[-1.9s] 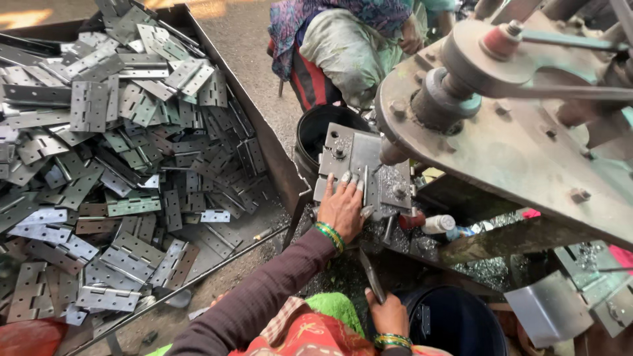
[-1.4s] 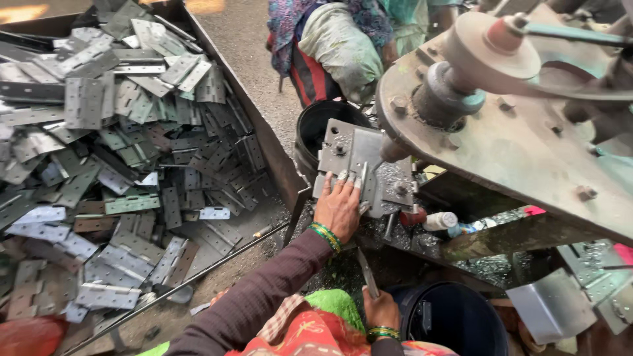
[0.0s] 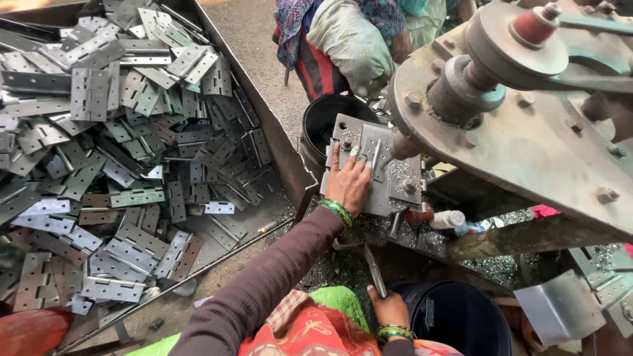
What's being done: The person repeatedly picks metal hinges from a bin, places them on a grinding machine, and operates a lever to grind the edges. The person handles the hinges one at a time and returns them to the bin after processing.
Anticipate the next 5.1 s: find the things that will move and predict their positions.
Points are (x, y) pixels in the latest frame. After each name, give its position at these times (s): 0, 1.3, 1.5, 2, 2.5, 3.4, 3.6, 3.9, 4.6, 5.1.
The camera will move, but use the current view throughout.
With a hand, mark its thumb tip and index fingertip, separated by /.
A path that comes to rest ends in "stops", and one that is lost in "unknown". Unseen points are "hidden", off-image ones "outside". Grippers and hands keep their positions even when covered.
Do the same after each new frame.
steel hinge: (256, 148) (256, 148) (256, 148) (257, 149) (321, 181) (369, 201) (370, 199) (371, 198) (370, 185) (371, 188)
left hand: (360, 179)/(364, 169) (326, 231)/(337, 218) (275, 203)/(271, 188) (252, 157)/(243, 152) (305, 186)/(302, 176) (375, 236)/(360, 202) (379, 237)/(360, 201) (355, 221)/(377, 197) (356, 218)/(370, 192) (373, 212)/(359, 190)
right hand: (370, 284)/(380, 299) (378, 282)/(384, 286) (378, 283)/(383, 286) (377, 281)/(382, 288) (374, 286)/(381, 291) (371, 286)/(379, 295) (371, 285)/(378, 292) (371, 285)/(377, 293) (370, 286)/(376, 295) (373, 284)/(385, 292)

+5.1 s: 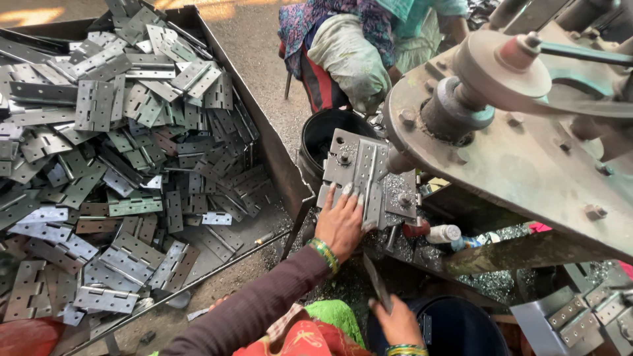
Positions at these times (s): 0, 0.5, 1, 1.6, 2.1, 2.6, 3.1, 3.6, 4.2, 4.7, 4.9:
steel hinge: (372, 162) (372, 156) (374, 157) (375, 147) (376, 147) (376, 144) hidden hidden hidden hidden hidden
steel hinge: (368, 202) (369, 194) (368, 194) (368, 183) (370, 184) (370, 179) (369, 176) (370, 173) (370, 162) stops
left hand: (369, 225)/(356, 203) (366, 225)/(361, 196) (361, 222)/(359, 197) (360, 205)/(360, 186) (363, 208)/(364, 189) (362, 199)/(365, 178) (363, 194)/(365, 172) (363, 192)/(367, 171) (364, 181)/(367, 163) (365, 184)/(368, 164) (362, 179)/(370, 159)
right hand: (370, 299)/(381, 307) (368, 292)/(381, 308) (366, 293)/(373, 306) (370, 292)/(381, 308) (375, 292)/(385, 306) (375, 294)/(386, 308) (372, 293)/(382, 304) (365, 292)/(372, 301) (367, 294)/(376, 299) (371, 296)/(382, 307) (363, 298)/(368, 308)

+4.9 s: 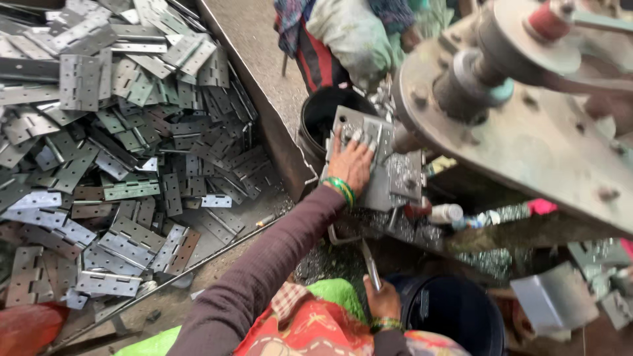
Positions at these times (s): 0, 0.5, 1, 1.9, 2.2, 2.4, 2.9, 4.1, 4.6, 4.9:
metal lever handle: (371, 266) (383, 261) (382, 259) (376, 258) (375, 258) (379, 256) (375, 257) (377, 259) (376, 261) (382, 256)
steel hinge: (377, 141) (372, 175) (385, 184) (370, 176) (371, 176) (370, 176) (369, 172) (373, 163) (373, 155) (374, 154)
left hand: (364, 159)/(372, 139) (376, 208)/(367, 171) (380, 194)/(377, 179) (369, 200)/(363, 167) (367, 205)/(363, 172) (365, 206)/(362, 175) (367, 192)/(362, 169) (361, 183)/(364, 165) (363, 176)/(366, 157) (363, 176)/(366, 158)
right hand: (363, 276)/(369, 285) (379, 271)/(391, 282) (376, 270)/(388, 287) (371, 269)/(381, 286) (370, 269)/(380, 282) (376, 269)/(385, 278) (371, 271)/(380, 283) (371, 271)/(382, 282) (370, 271)/(383, 284) (379, 270)/(389, 282)

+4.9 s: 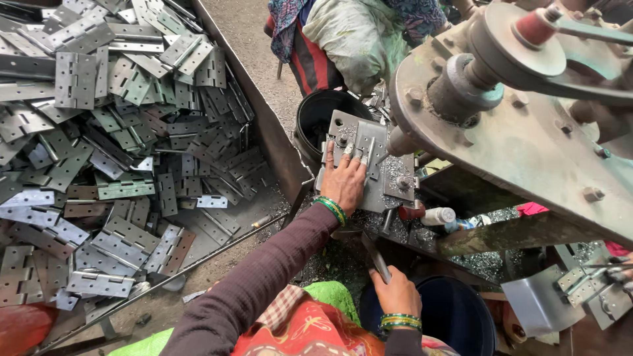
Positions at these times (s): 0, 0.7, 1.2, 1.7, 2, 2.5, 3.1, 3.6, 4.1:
steel hinge: (369, 156) (370, 143) (369, 145) (372, 143) (373, 113) hidden hidden hidden hidden
dark steel hinge: hidden hidden hidden hidden hidden (248, 163) (249, 160) (246, 159) (241, 176)
left hand: (358, 178)/(360, 160) (362, 165)/(361, 150) (358, 174)/(358, 165) (356, 184)/(355, 178) (369, 170)/(368, 144) (271, 217)/(284, 203) (264, 178)/(258, 170) (261, 172)/(257, 166) (248, 194)/(248, 187)
right hand: (373, 271)/(383, 284) (365, 272)/(374, 283) (375, 271)/(386, 283) (363, 276)/(370, 280) (368, 274)/(378, 284) (369, 272)/(377, 283) (369, 277)/(378, 286) (365, 275)/(374, 280) (366, 276)/(372, 282)

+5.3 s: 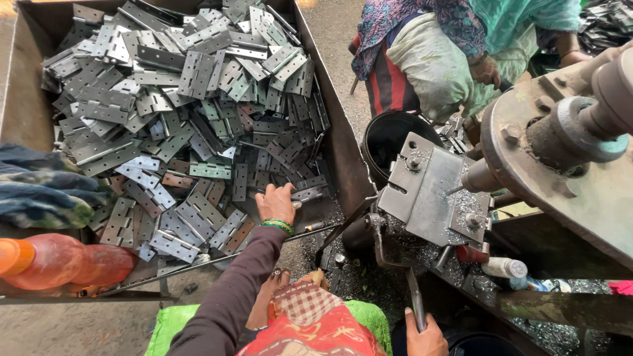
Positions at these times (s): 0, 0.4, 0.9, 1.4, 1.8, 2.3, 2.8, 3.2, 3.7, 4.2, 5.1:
steel hinge: hidden (281, 193) (301, 203) (421, 210) (425, 213) (428, 206) (428, 206) (432, 197) (434, 191) (437, 185) (438, 179)
left hand: (288, 202)/(291, 190) (295, 200)/(293, 189) (308, 209)/(304, 198) (413, 245)/(431, 230) (424, 236)/(415, 205) (423, 234)/(425, 201) (423, 231)/(421, 204) (427, 222)/(428, 192) (430, 213)/(429, 189) (423, 204)/(430, 183) (442, 212)/(436, 173)
right hand: (408, 311)/(414, 325) (409, 311)/(416, 326) (403, 310)/(412, 320) (403, 310)/(414, 311) (409, 307)/(421, 315) (405, 304)/(412, 323) (402, 303)/(407, 313) (420, 306)/(429, 320) (418, 304)/(429, 321) (402, 307)/(414, 328) (419, 306)/(430, 324)

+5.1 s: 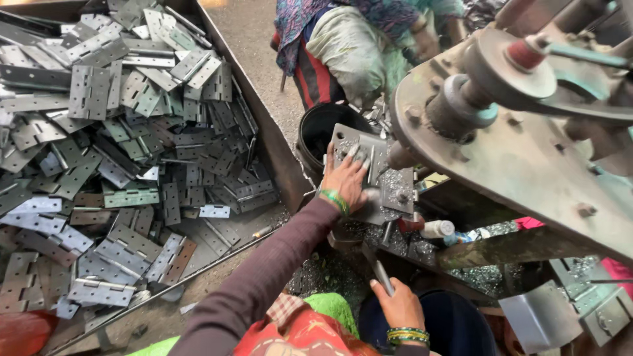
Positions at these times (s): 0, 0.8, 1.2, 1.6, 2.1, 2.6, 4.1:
metal lever handle: (379, 271) (379, 273) (379, 269) (369, 279) (374, 273) (378, 270) (366, 278)
steel hinge: (369, 162) (366, 190) (367, 199) (368, 189) (366, 191) (368, 182) (371, 165)
left hand: (378, 192)/(366, 157) (369, 223)/(372, 198) (369, 217)/(360, 185) (368, 215)/(360, 185) (361, 220)/(356, 194) (358, 203)/(358, 190) (360, 187)/(361, 177)
right hand: (375, 282)/(387, 296) (372, 281)/(384, 291) (372, 279)/(384, 284) (366, 284)/(375, 296) (370, 285)/(380, 300) (375, 283)/(384, 291) (359, 287)/(366, 294)

